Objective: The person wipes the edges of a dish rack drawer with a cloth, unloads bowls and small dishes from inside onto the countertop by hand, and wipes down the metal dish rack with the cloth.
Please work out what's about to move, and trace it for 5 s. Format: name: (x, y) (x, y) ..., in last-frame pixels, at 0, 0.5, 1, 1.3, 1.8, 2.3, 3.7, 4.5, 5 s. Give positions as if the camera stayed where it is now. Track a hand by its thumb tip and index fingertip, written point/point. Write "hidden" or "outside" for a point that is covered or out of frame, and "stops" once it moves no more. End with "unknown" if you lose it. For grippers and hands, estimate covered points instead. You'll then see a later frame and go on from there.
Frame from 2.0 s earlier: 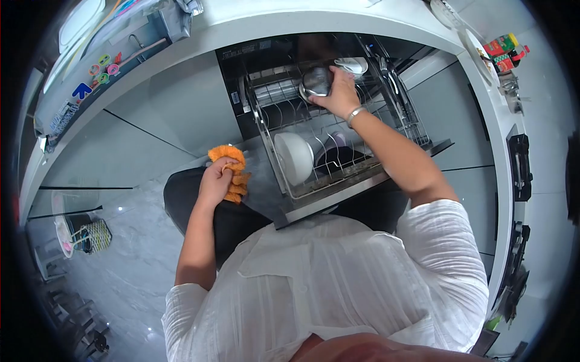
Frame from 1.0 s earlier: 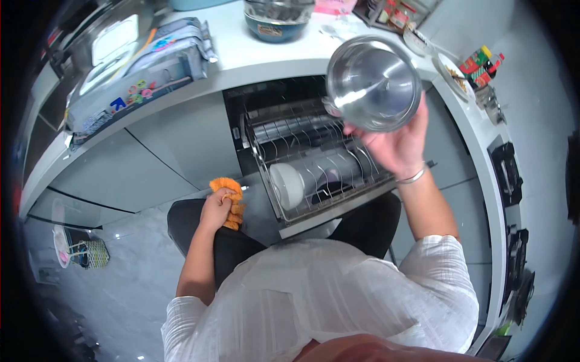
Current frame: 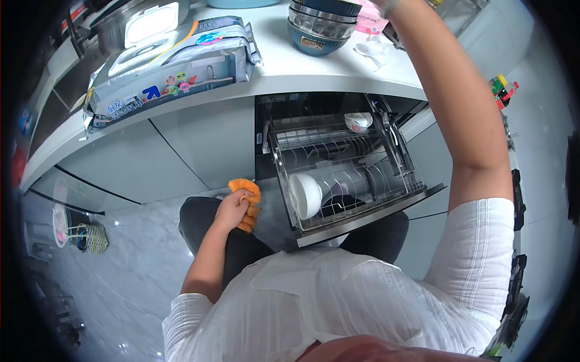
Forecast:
small patterned white bowl with spoons: (358, 121) (358, 121) (358, 121) (358, 121) (362, 123) (401, 151) (419, 67) stops
large plain white bowl: (304, 195) (304, 195) (304, 195) (304, 195) (304, 195) (304, 195) (304, 195) (320, 205) (265, 13)

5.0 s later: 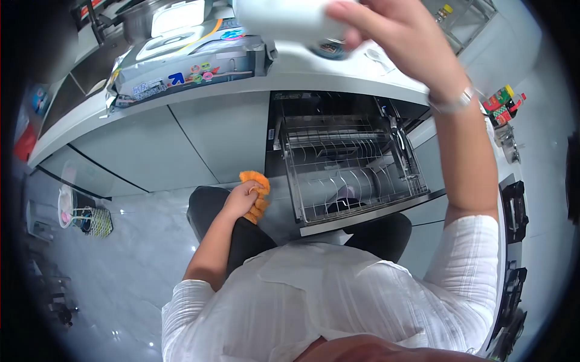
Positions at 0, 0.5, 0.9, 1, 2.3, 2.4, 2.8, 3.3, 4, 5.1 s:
orange cleaning cloth: (257, 193) (253, 194) (249, 195) (248, 195) (353, 129) (344, 129) (310, 130) (357, 137) (299, 131) (309, 159)

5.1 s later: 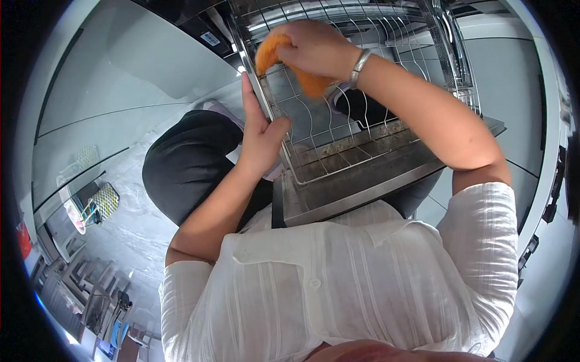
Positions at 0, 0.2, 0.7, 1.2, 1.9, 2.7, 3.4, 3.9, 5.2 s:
orange cleaning cloth: (288, 62) (261, 54) (267, 67) (302, 73) (453, 102) (442, 112) (444, 99) (445, 93) (448, 99)
left hand: (284, 121)/(244, 72) (284, 118)/(243, 71) (283, 117)/(243, 70) (283, 115)/(245, 69) (229, 79)/(245, 83) (269, 98)/(273, 101) (234, 159)/(236, 148) (235, 149)/(237, 140) (223, 149)/(223, 145)
right hand: (282, 53)/(273, 47) (268, 62)/(259, 50) (276, 70)/(275, 66) (284, 63)/(278, 62) (476, 107)/(472, 85) (460, 116)/(454, 94) (459, 94)/(453, 79) (461, 91)/(455, 75) (463, 90)/(453, 77)

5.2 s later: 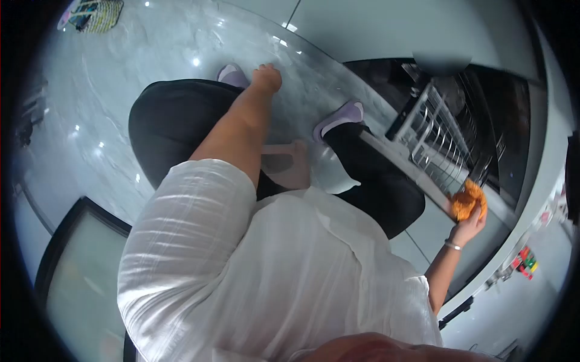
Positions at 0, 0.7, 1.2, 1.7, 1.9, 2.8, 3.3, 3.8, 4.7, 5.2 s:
orange cleaning cloth: (469, 201) (466, 204) (465, 206) (467, 200) (469, 196) (467, 200) (463, 201) (485, 170) (413, 122) (403, 128)
small white plastic piece: hidden hidden hidden hidden (333, 45) (465, 271) hidden hidden hidden hidden
left hand: (273, 79)/(272, 76) (283, 72)/(286, 66) (285, 72)/(285, 61) (294, 59)/(293, 58) (328, 49)/(330, 50) (460, 276)/(475, 264) (436, 336)/(438, 337) outside (471, 195)/(471, 202) (374, 109)/(380, 109)
right hand: (480, 203)/(479, 194) (479, 205)/(476, 199) (476, 207)/(475, 203) (477, 203)/(476, 195) (477, 199)/(476, 192) (475, 205)/(476, 197) (470, 204)/(471, 195) (499, 172)/(490, 159) (401, 147)/(398, 137) (407, 149)/(406, 147)

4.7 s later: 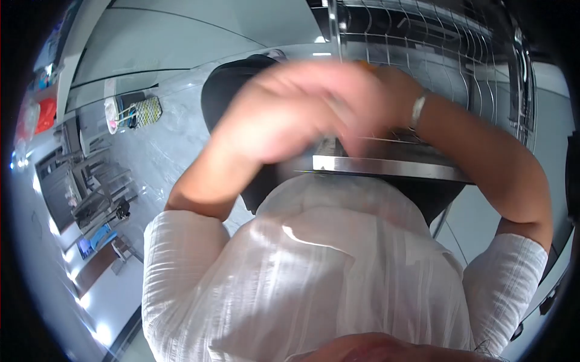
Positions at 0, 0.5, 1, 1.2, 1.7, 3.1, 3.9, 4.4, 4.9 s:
orange cleaning cloth: (365, 66) (350, 82) (383, 68) (359, 66) (360, 90) outside (353, 18) (342, 37) (386, 46)
left hand: (343, 118)/(363, 127) (321, 83)/(323, 79) (323, 84)/(325, 81) (328, 85)/(333, 79) (329, 85)/(343, 78) (330, 82)/(344, 75) (334, 84)/(348, 74) (327, 84)/(332, 83) (323, 85)/(330, 83)
right hand: (370, 101)/(363, 92) (373, 99)/(371, 98) (380, 59)/(366, 46) (369, 87)/(357, 75) (384, 107)/(375, 102) outside outside (353, 48)/(335, 44) (382, 15)/(359, 0)

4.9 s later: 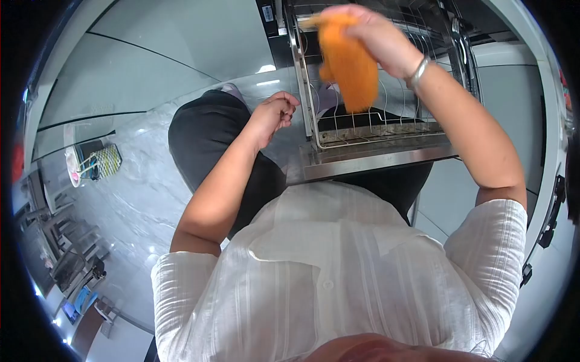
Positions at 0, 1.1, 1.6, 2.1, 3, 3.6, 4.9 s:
orange cleaning cloth: (347, 62) (330, 124) (318, 64) (324, 125) (329, 106) (324, 92) (377, 83)
left hand: (289, 107)/(295, 104) (285, 107)/(295, 103) (286, 108)/(294, 104) (285, 106)/(296, 102) (295, 113)/(304, 111) (296, 110)/(303, 112) (287, 119)/(299, 115)
right hand: (342, 35)/(321, 24) (353, 125)/(326, 133) (321, 77)/(305, 48) (337, 132)/(311, 118) (332, 107)/(308, 91) (333, 97)/(309, 83) unknown

